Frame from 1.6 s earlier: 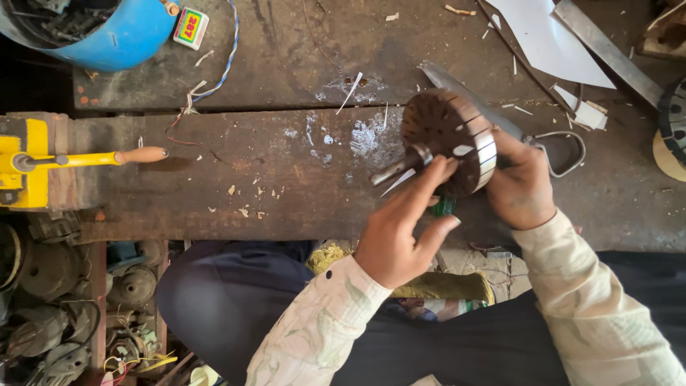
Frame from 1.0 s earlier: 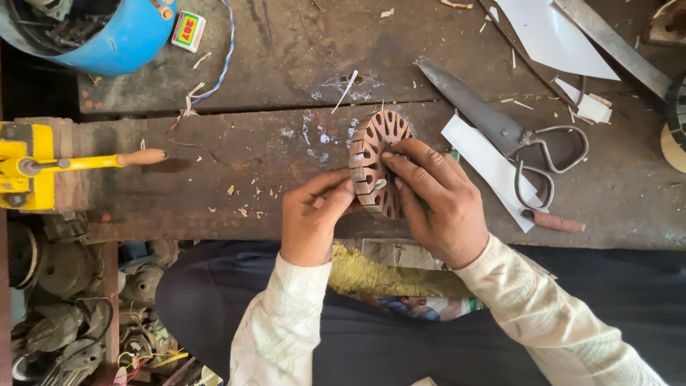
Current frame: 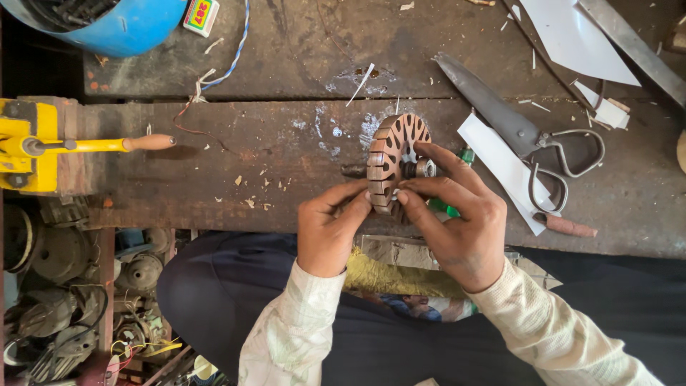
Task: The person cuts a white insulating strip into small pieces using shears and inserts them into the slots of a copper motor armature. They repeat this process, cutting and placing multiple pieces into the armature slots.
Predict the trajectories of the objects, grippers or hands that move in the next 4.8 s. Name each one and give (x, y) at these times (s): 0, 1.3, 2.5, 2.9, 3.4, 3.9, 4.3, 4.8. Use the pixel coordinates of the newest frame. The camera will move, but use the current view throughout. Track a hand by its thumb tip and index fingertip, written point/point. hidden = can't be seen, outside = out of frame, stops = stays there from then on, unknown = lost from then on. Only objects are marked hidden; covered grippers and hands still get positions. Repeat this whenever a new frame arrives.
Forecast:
right hand: (404, 196)/(410, 181) (424, 194)/(414, 177) (407, 206)/(415, 188) (406, 206)/(411, 189) (402, 202)/(411, 189) (418, 195)/(416, 183) (416, 195)/(416, 182) (413, 202)/(409, 175)

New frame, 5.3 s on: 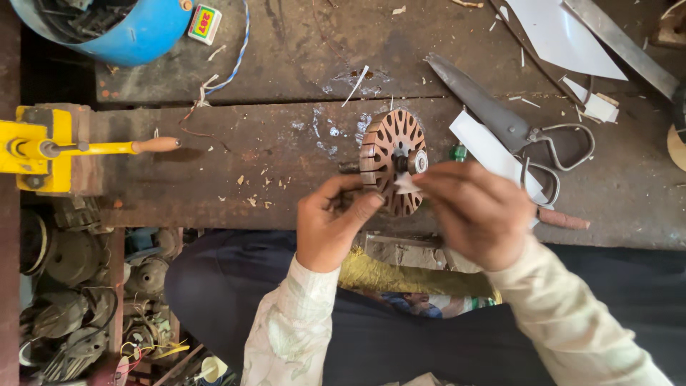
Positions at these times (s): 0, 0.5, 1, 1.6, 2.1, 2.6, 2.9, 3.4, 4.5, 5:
copper slotted motor armature: (392, 162) (393, 170) (394, 141) (387, 126) (388, 156) (372, 125) (349, 105) stops
white insulating strip: (493, 155) (493, 155) (486, 139) (483, 123) (478, 129) (502, 167) (507, 177) (544, 190) (557, 159) (558, 158)
long white insulating strip: hidden hidden hidden hidden hidden hidden hidden (607, 236) (621, 86) (621, 86)
small curled white insulation piece: (406, 184) (455, 231) (449, 185) (411, 114) (396, 146) (434, 175) (451, 200) (448, 199) (472, 173) (472, 171)
left hand: (378, 200)/(372, 180) (454, 250)/(454, 230) (445, 190)/(436, 188) (401, 118)/(389, 115) (386, 157)/(379, 122) (417, 178)/(418, 162) (437, 206)/(433, 195) (446, 199)/(435, 175) (453, 178)/(453, 155) (454, 181)/(458, 165)
right hand: (427, 184)/(422, 175) (465, 239)/(460, 227) (482, 191)/(486, 156) (476, 157)/(490, 131) (469, 151)/(494, 124) (486, 183)/(487, 161) (485, 220)/(488, 189) (474, 210)/(469, 190) (489, 183)/(486, 176) (485, 188)/(486, 175)

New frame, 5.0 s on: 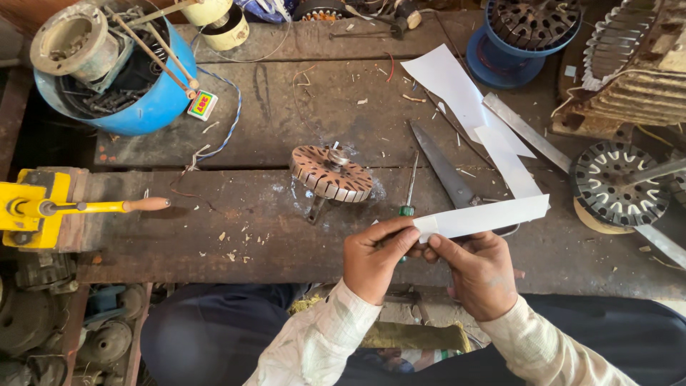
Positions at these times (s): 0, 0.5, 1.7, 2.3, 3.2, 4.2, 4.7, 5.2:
large metal shears: (458, 190) (458, 190) (461, 200) (472, 200) (421, 269) (424, 268) (429, 268) (499, 230)
white insulating strip: (483, 217) (483, 216) (448, 186) (430, 162) (409, 178) (407, 179) (373, 188) (373, 188)
small curled white insulation piece: (426, 227) (427, 227) (398, 206) (380, 184) (381, 193) (381, 194) (387, 199) (447, 257)
small white insulation square: hidden hidden hidden hidden hidden hidden (390, 198) (449, 256)
left hand: (412, 235)/(414, 223) (414, 237)/(415, 222) (389, 217)/(388, 203) (372, 196)/(370, 183) (374, 204)/(372, 192) (374, 204)/(373, 191) (379, 206)/(378, 195) (440, 266)/(437, 257)
right hand: (437, 241)/(437, 231) (438, 241)/(436, 230) (476, 229)/(482, 205) (478, 235)/(491, 184) (427, 333)/(410, 270) (430, 330)/(416, 268) (428, 327)/(423, 273) (458, 275)/(480, 227)

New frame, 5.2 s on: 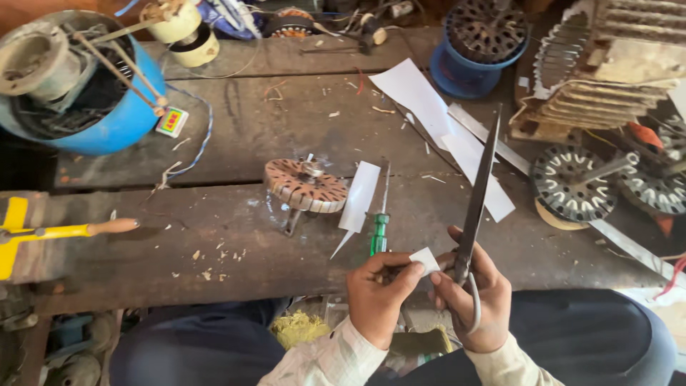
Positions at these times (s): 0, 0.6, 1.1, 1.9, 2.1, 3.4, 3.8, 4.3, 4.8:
large metal shears: (469, 232) (441, 247) (396, 276) (398, 277) (398, 278) (456, 232) (399, 271) (391, 278) (393, 276)
small curled white insulation piece: (424, 262) (394, 250) (363, 233) (361, 229) (361, 230) (424, 266) (358, 222) stops
small white insulation square: (426, 261) (396, 249) (365, 231) (362, 228) (362, 229) (425, 265) (360, 221) stops
left hand: (418, 270)/(415, 262) (396, 255)/(391, 247) (366, 240)/(360, 232) (366, 237)/(360, 229) (364, 238)/(360, 231) (422, 269)/(421, 260) (355, 228)/(349, 217) (350, 226)/(346, 214) (349, 226)/(346, 215)
right hand: (436, 278)/(453, 231) (451, 296)/(428, 246) (401, 342)/(385, 282) (394, 338)/(387, 283) (394, 335)/(388, 284) (431, 280)/(442, 238) (434, 331)/(390, 281) (398, 338)/(380, 290) (400, 338)/(379, 290)

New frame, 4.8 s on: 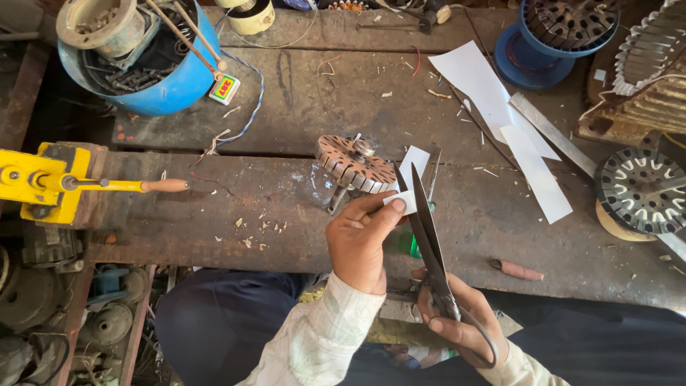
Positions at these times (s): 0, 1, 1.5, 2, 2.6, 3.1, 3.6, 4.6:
large metal shears: (435, 265) (435, 267) (454, 265) (480, 184) stops
small curled white insulation piece: (401, 203) (399, 202) (404, 203) (444, 219) hidden hidden hidden (449, 236)
small white insulation square: (403, 203) (401, 202) (406, 203) (445, 218) (460, 244) (459, 249) (459, 249) (466, 273)
left hand: (397, 208)/(395, 196) (396, 208)/(391, 193) (402, 212)/(399, 198) (455, 223)/(444, 208) (452, 246)/(453, 237) (449, 249)/(449, 242) (455, 256)/(453, 245) (460, 270)/(458, 270)
right hand: (437, 328)/(416, 276) (429, 323)/(419, 271) (436, 302)/(439, 249) (486, 223)/(500, 188) (471, 253)/(475, 240) (461, 257)/(470, 243) (472, 260)/(473, 254) (466, 277)/(473, 269)

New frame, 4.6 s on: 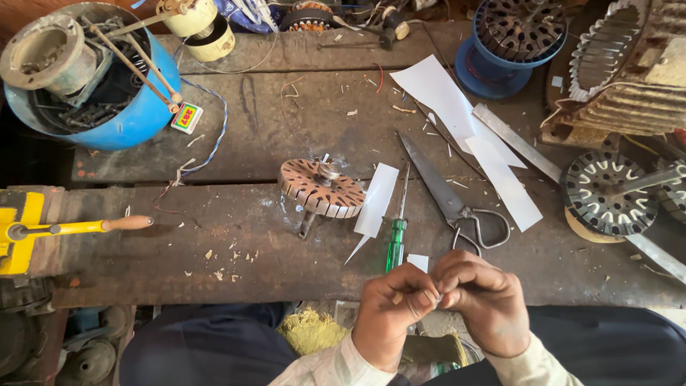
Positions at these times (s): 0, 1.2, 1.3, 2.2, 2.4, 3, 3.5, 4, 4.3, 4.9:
small white insulation square: (438, 297) (437, 271) (438, 273) (445, 277) (442, 277) (428, 276) (430, 270) (428, 277) (430, 280) (439, 297)
left hand: (432, 295)/(430, 295) (430, 277)/(427, 262) (429, 273)/(427, 264) (436, 285)/(439, 272) (433, 282)/(437, 268) (424, 274)/(420, 271) (428, 279)/(426, 265) (425, 279)/(423, 275) (424, 279)/(424, 277) (433, 294)/(432, 292)
right hand: (439, 302)/(445, 293) (449, 279)/(450, 267) (446, 281)/(447, 266) (463, 279)/(458, 278) (462, 280)/(456, 279) (439, 284)/(437, 276) (446, 281)/(446, 271) (440, 284)/(442, 278) (438, 287)/(442, 280) (445, 301)/(450, 295)

